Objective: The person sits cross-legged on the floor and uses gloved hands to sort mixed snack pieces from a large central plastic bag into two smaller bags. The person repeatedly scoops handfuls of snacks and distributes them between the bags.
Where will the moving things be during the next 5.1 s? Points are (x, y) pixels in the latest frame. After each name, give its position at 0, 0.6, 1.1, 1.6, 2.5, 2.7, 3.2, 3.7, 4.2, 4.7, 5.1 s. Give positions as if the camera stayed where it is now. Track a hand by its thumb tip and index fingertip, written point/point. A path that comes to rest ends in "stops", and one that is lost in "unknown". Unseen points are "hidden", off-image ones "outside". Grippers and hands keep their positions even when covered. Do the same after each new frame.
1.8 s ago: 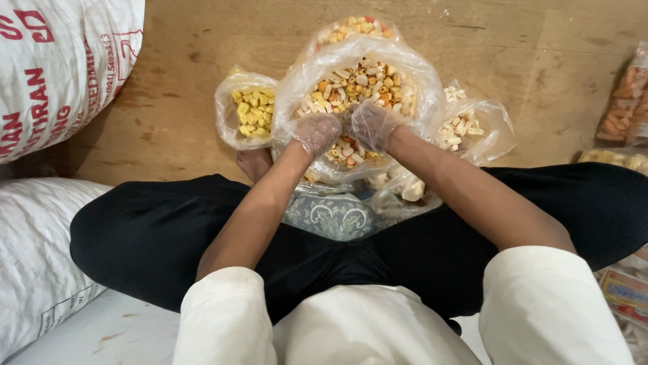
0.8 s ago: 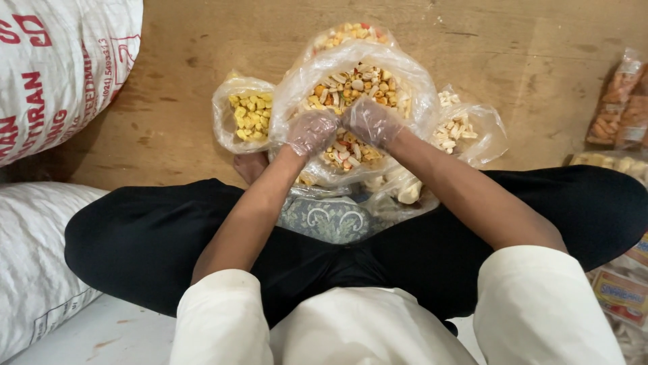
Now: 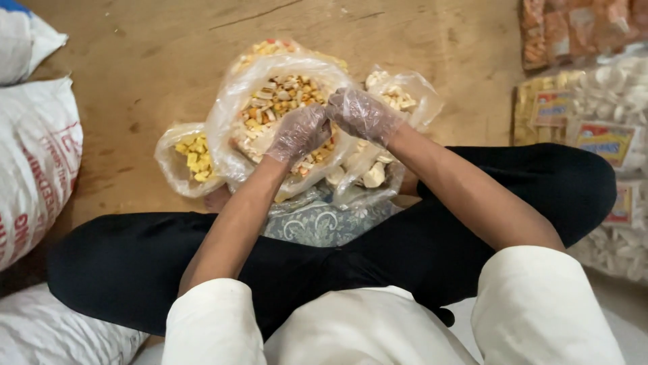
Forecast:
handful of pale snack pieces: (330, 107) (349, 112) (351, 110) hidden hidden hidden hidden hidden hidden hidden hidden
left hand: (331, 128)/(323, 123) (347, 120)/(346, 112) (346, 119)/(353, 107) (332, 99)/(331, 95) (280, 78)/(273, 74) (272, 81)/(266, 76) (269, 86)/(260, 87) (279, 92)/(269, 90) (294, 125)/(289, 121) (301, 134)/(297, 129) (303, 136)/(300, 130)
right hand: (332, 121)/(339, 118) (353, 116)/(355, 112) (355, 107)/(355, 111) (341, 85)/(342, 96) (281, 70)/(280, 63) (272, 63)/(270, 51) (277, 38)/(285, 45) (296, 89)/(296, 83) (318, 109)/(315, 102) (330, 136)/(326, 132) (327, 139)/(323, 134)

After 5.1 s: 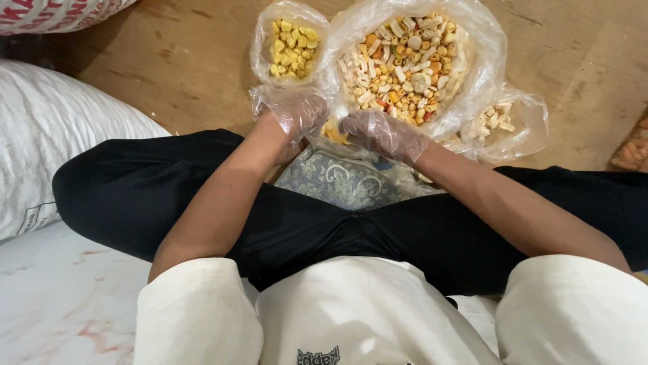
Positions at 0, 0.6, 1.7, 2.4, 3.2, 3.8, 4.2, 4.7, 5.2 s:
left hand: (328, 119)/(330, 111) (329, 119)/(332, 111) (344, 68)/(343, 67) (365, 97)/(366, 101) (356, 95)/(354, 100) (365, 98)/(366, 99) (359, 91)/(362, 90) (361, 86)/(362, 89) (375, 80)/(375, 77)
right hand: (349, 140)/(349, 133) (353, 132)/(353, 128) (414, 67)/(411, 71) (394, 88)/(391, 86) (392, 85)/(390, 85) (392, 84)/(392, 84) (395, 83)/(395, 83) (396, 72)/(400, 67) (395, 85)/(403, 84)

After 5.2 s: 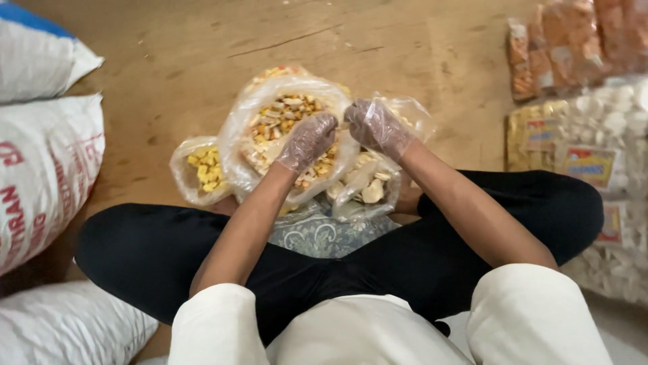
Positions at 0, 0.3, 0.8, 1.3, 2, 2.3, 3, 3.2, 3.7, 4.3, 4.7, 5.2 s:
handful of pale snack pieces: (341, 123) (347, 127) (352, 130) hidden hidden hidden hidden hidden hidden hidden hidden hidden
handful of pale snack pieces: hidden hidden hidden hidden hidden hidden hidden hidden hidden (309, 91) (324, 93) (348, 109)
left hand: (333, 130)/(332, 128) (338, 137)/(339, 132) (339, 143)/(345, 138) (335, 135)/(337, 135) (322, 112)/(320, 110) (309, 110)/(307, 107) (303, 120)/(303, 120) (302, 116)/(303, 118) (300, 118)/(304, 120) (309, 106)/(309, 105) (323, 106)/(317, 106) (340, 123)/(340, 119)
right hand: (350, 125)/(356, 121) (352, 132)/(353, 125) (390, 121)/(390, 120) (345, 134)/(349, 122) (331, 111)/(330, 110) (326, 87)/(334, 93) (327, 89)/(329, 92) (324, 85)/(325, 88) (314, 77)/(316, 80) (309, 91)/(316, 91) (330, 103)/(335, 98) (352, 118)/(357, 113)

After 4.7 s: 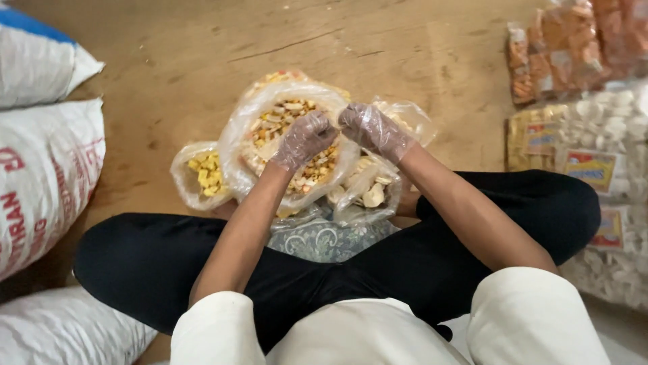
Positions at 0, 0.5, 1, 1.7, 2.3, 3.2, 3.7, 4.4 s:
handful of pale snack pieces: (335, 120) (358, 135) (365, 139) hidden hidden hidden hidden hidden
left hand: (333, 133)/(327, 133) (350, 149)/(351, 145) (352, 159)/(357, 149) (346, 142)/(344, 138) (332, 146)/(328, 138) (332, 148)/(332, 151) stops
right hand: (341, 130)/(346, 125) (362, 143)/(367, 137) (394, 123)/(391, 132) (347, 142)/(354, 141) (351, 114)/(358, 120) (343, 154)/(348, 155) (340, 158)/(344, 157) (341, 149)/(345, 147)

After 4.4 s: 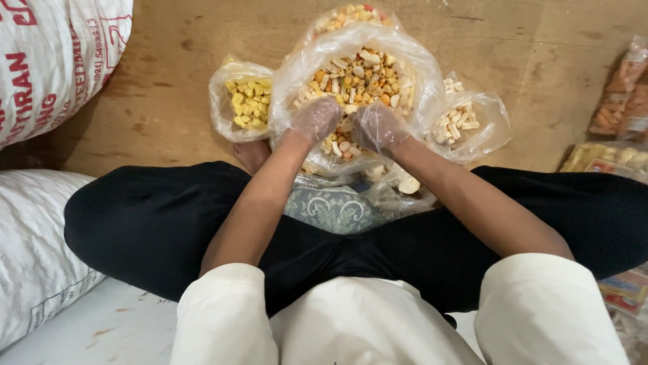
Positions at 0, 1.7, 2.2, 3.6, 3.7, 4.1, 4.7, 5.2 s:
handful of pale snack pieces: (349, 111) (372, 119) hidden hidden hidden hidden hidden hidden
left hand: (333, 122)/(334, 124) (368, 112)/(369, 106) (351, 120)/(362, 113) (328, 119)/(323, 123) (328, 117)/(324, 123) (325, 115)/(324, 122) (323, 121)/(323, 122) (323, 110)/(324, 114)
right hand: (345, 125)/(350, 123) (415, 100)/(417, 109) (378, 107)/(384, 107) (342, 126)/(350, 132) (351, 126)/(358, 133) (341, 133)/(346, 138) (338, 140)/(340, 143) (344, 127)/(339, 119)

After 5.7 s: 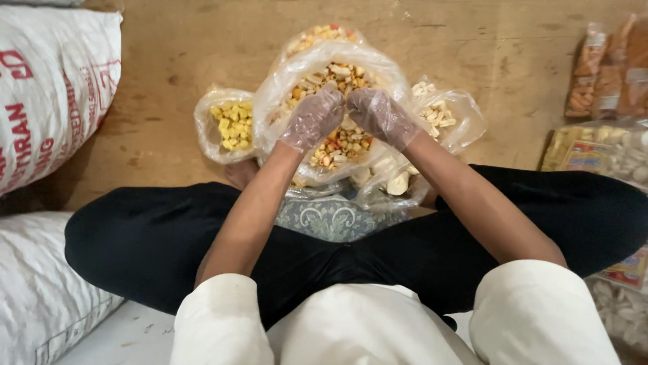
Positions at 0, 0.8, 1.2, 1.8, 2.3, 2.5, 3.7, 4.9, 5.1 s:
handful of pale snack pieces: (345, 97) (383, 104) (390, 126) (382, 133) hidden hidden hidden hidden hidden
left hand: (342, 106)/(338, 104) (372, 109)/(374, 104) (378, 130)/(384, 124) (371, 133)/(379, 128) (353, 111)/(356, 105) (345, 103)/(345, 97) (324, 111)/(320, 103) (280, 91)/(281, 90) (279, 88)/(281, 88)
right hand: (348, 118)/(352, 111) (386, 113)/(392, 107) (393, 133)/(399, 126) (386, 130)/(393, 123) (353, 111)/(357, 92) (335, 100)/(335, 69) (317, 107)/(319, 107) (308, 114)/(309, 113) (309, 109)/(309, 109)

